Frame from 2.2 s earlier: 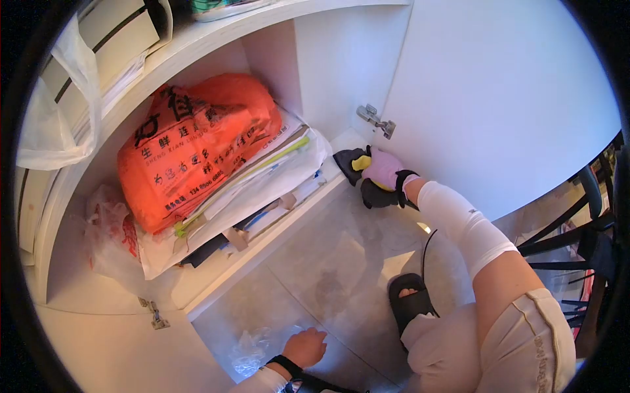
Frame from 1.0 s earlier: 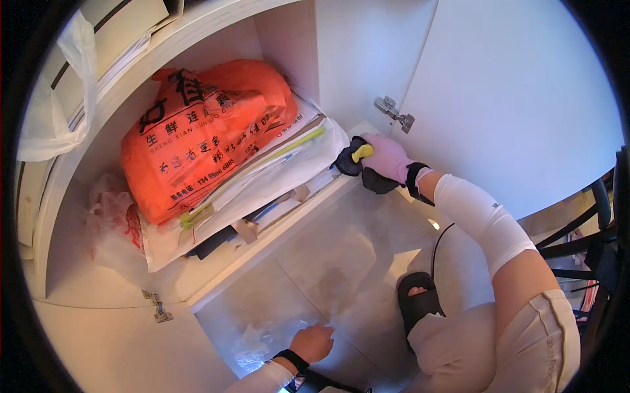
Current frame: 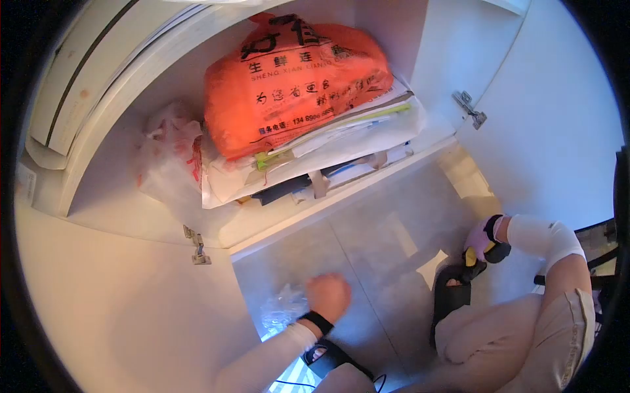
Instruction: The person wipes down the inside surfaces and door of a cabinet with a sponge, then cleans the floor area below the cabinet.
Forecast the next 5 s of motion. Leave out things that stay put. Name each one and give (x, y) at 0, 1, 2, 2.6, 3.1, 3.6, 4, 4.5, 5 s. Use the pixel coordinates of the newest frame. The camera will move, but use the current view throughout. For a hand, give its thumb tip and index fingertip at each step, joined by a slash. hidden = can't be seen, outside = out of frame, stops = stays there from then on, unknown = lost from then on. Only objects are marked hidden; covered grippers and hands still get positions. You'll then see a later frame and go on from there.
black and yellow cleaning cloth: (479, 258) (457, 249) (455, 250) (451, 258) (395, 297) (375, 307) stops
crumpled clear plastic wrap: (283, 308) (303, 322) (331, 261) (379, 232) (376, 231) (376, 231) (382, 218) (433, 180) (414, 220)
left hand: (343, 285)/(336, 285) (293, 319)/(278, 299) (325, 257)/(313, 235) (375, 273)/(368, 240) (396, 317)/(376, 270) (372, 322)/(355, 291) (360, 329)/(354, 307) stops
right hand: (486, 257)/(472, 253) (459, 249)/(447, 241) (459, 249)/(446, 241) (445, 261)/(434, 255) (377, 287)/(371, 294) (362, 281)/(361, 293) (385, 238)/(374, 231) (427, 180)/(426, 178) (417, 228)/(408, 219)

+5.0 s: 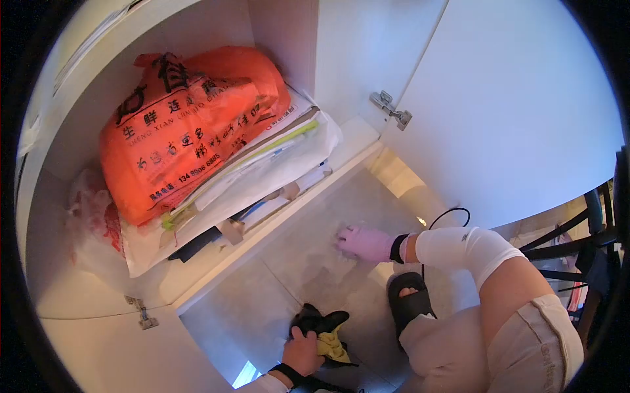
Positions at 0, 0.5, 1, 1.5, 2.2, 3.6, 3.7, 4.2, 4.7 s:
crumpled clear plastic wrap: (346, 242) (381, 199) (402, 222) (352, 263) (360, 265) (358, 214) (362, 209) (363, 266) (366, 253)
right hand: (354, 247)/(341, 240) (379, 200)/(380, 196) (397, 223)/(404, 216) (347, 273)/(346, 249) (364, 266)/(359, 266) (353, 211)/(348, 206) (359, 208)/(353, 205) (368, 274)/(357, 263) (378, 258)/(372, 256)

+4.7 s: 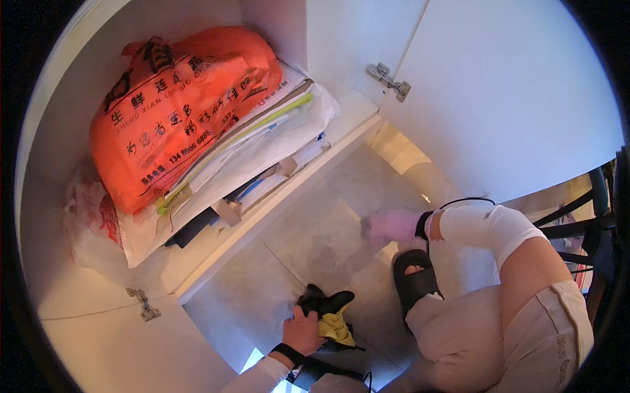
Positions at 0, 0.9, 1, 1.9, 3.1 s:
crumpled clear plastic wrap: (369, 230) (334, 269) (357, 260) (390, 217) (355, 236)
right hand: (381, 235)/(375, 233) (345, 283)/(337, 278) (368, 275)/(361, 268) (402, 221)/(394, 218) (362, 242)/(360, 239)

